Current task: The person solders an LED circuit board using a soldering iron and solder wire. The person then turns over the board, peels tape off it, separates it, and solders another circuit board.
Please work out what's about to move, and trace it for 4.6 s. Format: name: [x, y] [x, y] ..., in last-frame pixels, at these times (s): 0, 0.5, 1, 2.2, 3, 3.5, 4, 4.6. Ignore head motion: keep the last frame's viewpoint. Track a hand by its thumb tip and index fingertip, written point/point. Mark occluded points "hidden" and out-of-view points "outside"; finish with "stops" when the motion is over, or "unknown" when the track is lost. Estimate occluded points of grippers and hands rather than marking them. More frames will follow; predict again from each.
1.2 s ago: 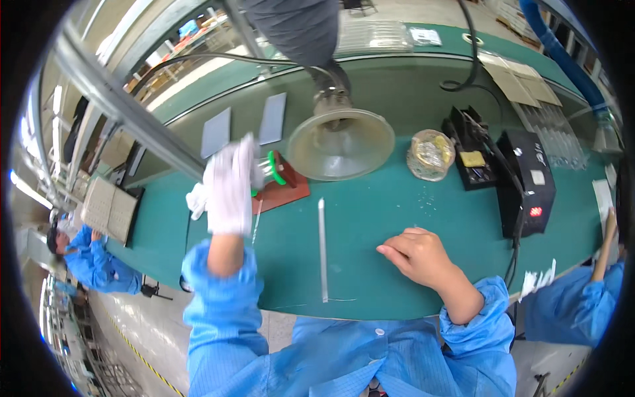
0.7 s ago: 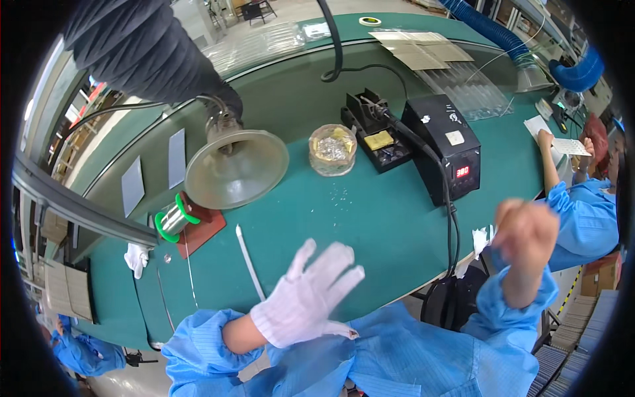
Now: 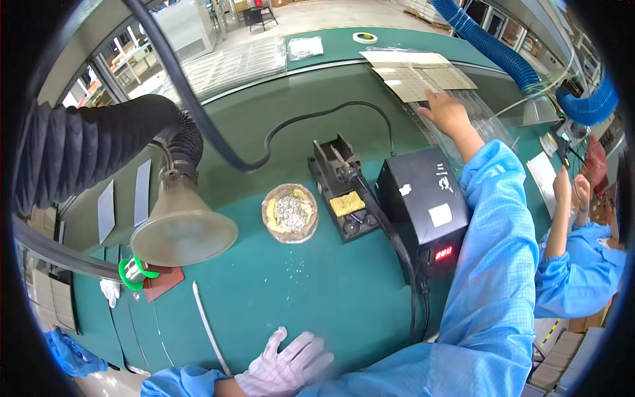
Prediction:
white LED circuit board: [410, 84] [413, 88] [507, 137] [216, 361] [233, 345] [233, 343] [243, 339] [250, 334]
short piece of solder wire: [249, 366] [249, 366] [249, 366] [249, 366] [249, 366] [251, 367] [249, 345] [248, 316]
left hand: [311, 367]/[327, 359] [315, 378]/[329, 358] [315, 374]/[327, 355] [200, 349]/[197, 336] [211, 352]/[193, 343] [232, 379]/[229, 374] [235, 329]/[231, 325] [233, 327]/[232, 316]
right hand: [421, 110]/[429, 94] [413, 102]/[413, 102] [503, 154]/[501, 141] [305, 329]/[304, 311] [299, 322]/[303, 304] [297, 351]/[284, 343] [282, 321]/[264, 312] [274, 311]/[265, 287]

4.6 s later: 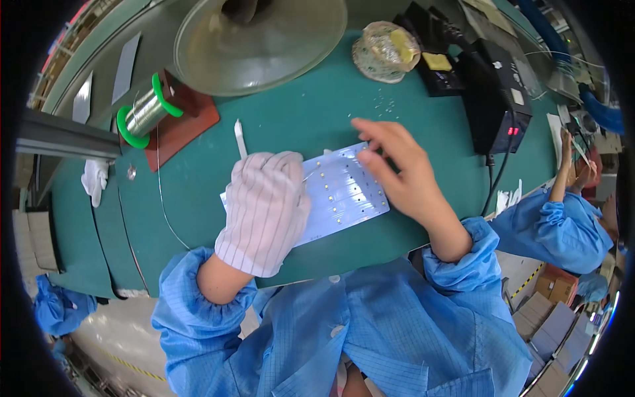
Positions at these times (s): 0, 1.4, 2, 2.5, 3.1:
black-handled soldering iron: [474, 60] [363, 146] [385, 167] [400, 187] [427, 137]
short piece of solder wire: [312, 173] [347, 181] [329, 180] [326, 172] [324, 167]
left hand: [294, 187]/[297, 167] [337, 197]/[334, 183] [311, 200]/[312, 177] [305, 194]/[306, 171] [309, 193]/[305, 167]
right hand: [363, 157]/[358, 124] [362, 184]/[374, 183] [376, 230]/[386, 201] [424, 218]/[428, 195] [438, 190]/[451, 163]

